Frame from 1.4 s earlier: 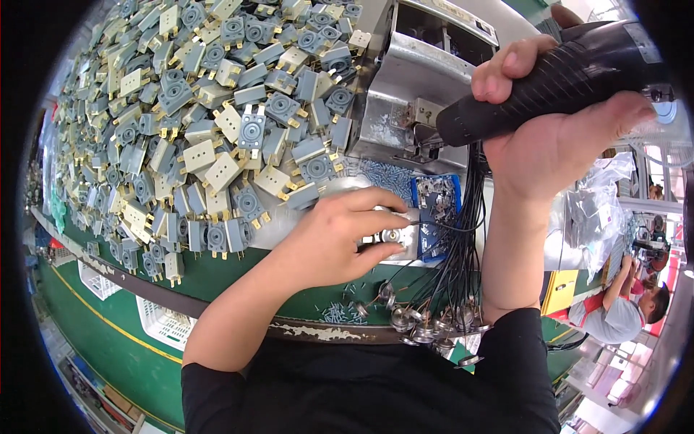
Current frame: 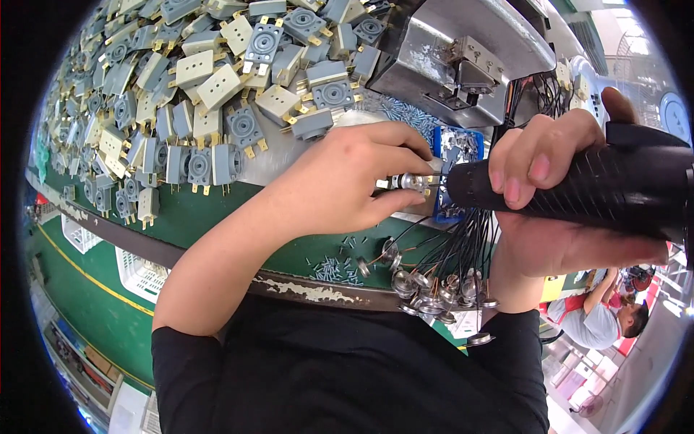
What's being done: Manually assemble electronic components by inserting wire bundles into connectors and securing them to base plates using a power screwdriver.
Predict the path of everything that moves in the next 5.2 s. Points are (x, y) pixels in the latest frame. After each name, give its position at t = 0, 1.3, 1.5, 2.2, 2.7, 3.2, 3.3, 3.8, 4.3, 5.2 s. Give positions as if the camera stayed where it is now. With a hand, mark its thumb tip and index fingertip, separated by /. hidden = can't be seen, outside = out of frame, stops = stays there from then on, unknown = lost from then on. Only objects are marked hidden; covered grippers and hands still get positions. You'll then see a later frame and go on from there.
black power screwdriver: (580, 187) (566, 202) (566, 203) (567, 209) (564, 206) (586, 201) (617, 146) (602, 73) (603, 71) (558, 157)
right hand: (651, 345)/(613, 77) (635, 361)/(618, 58) (621, 378)/(624, 65) (613, 367)/(635, 125) (614, 330)/(610, 142) (645, 314)/(606, 72) unknown

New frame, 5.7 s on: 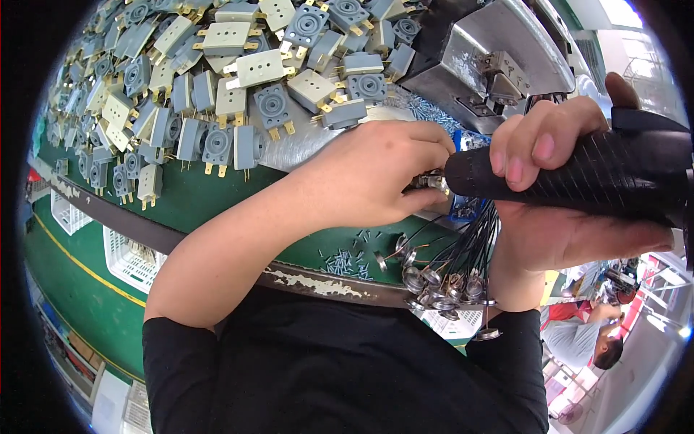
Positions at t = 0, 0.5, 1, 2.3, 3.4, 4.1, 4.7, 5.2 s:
black power screwdriver: (575, 174) (565, 186) (564, 194) (587, 92) stops
connector assembly with metal disc and wire: (432, 181) (430, 180) (427, 179) (434, 187) (599, 100) (601, 110) (601, 110) hidden
metal disc with black wire: hidden hidden hidden hidden hidden hidden (484, 278) (597, 260)
left hand: (438, 200)/(439, 172) (436, 198)/(438, 169) (435, 199)/(440, 170) (428, 203)/(445, 173) (431, 259)/(437, 227) (421, 222)/(427, 224) (440, 292)/(479, 265) (436, 304)/(472, 273)
right hand: (649, 338)/(619, 59) (635, 330)/(600, 73) (630, 320)/(613, 69) (447, 222)/(454, 177) (599, 99)/(597, 106) (490, 188)/(499, 199) (490, 251)/(485, 212) (611, 213)/(589, 174)

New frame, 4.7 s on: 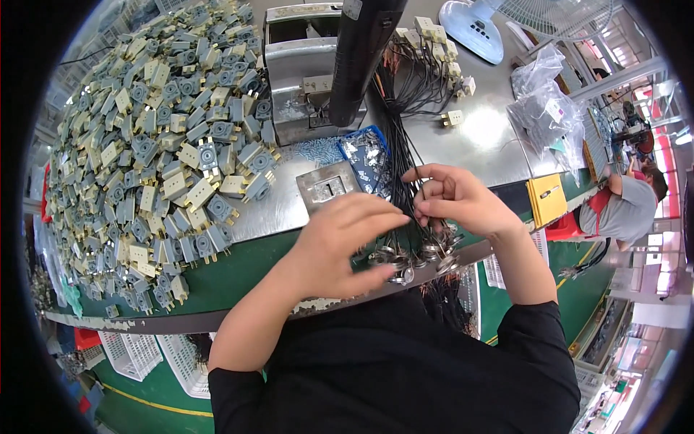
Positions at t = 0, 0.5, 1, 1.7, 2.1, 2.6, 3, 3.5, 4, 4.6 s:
metal disc with black wire: (436, 226) (516, 133) (314, 216) (295, 197) (320, 189) (336, 192) (334, 204) (331, 201) (313, 186) (305, 171)
left hand: (385, 256)/(395, 218) (384, 266)/(388, 227) (333, 220)/(316, 196) (286, 186)/(289, 198) (317, 182)/(339, 191) (335, 195)/(352, 179) (347, 222)/(347, 211) (332, 205)/(342, 201) (300, 184)/(326, 177) (307, 168)/(319, 163)
right hand: (419, 203)/(402, 178) (486, 88)/(448, 80) (347, 194)/(328, 179) (334, 188)/(327, 182) (347, 180)/(340, 168) (348, 180)/(347, 165) (335, 205)/(352, 183) (335, 178)/(325, 166) (353, 181)/(315, 170) (335, 164)/(303, 155)

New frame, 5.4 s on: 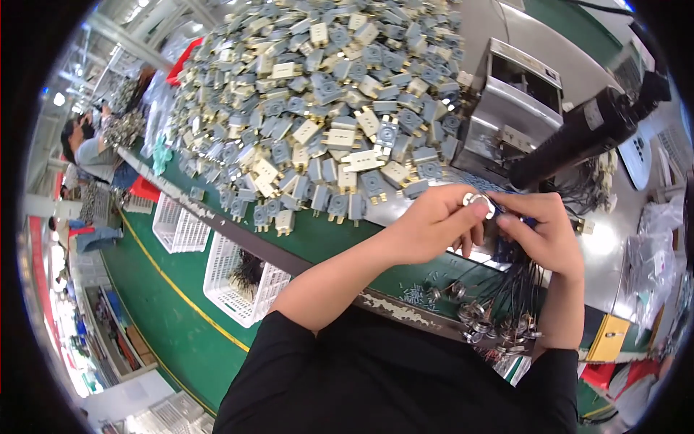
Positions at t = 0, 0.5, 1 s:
metal disc with black wire: (479, 206) (530, 207) (518, 195)
gray connector block with brass tabs: (386, 136) (384, 144) (373, 155)
left hand: (486, 206)/(483, 222) (380, 174)/(375, 154) (382, 177)/(375, 146)
right hand: (502, 227)/(491, 196) (528, 225)/(532, 200) (523, 223)/(525, 196)

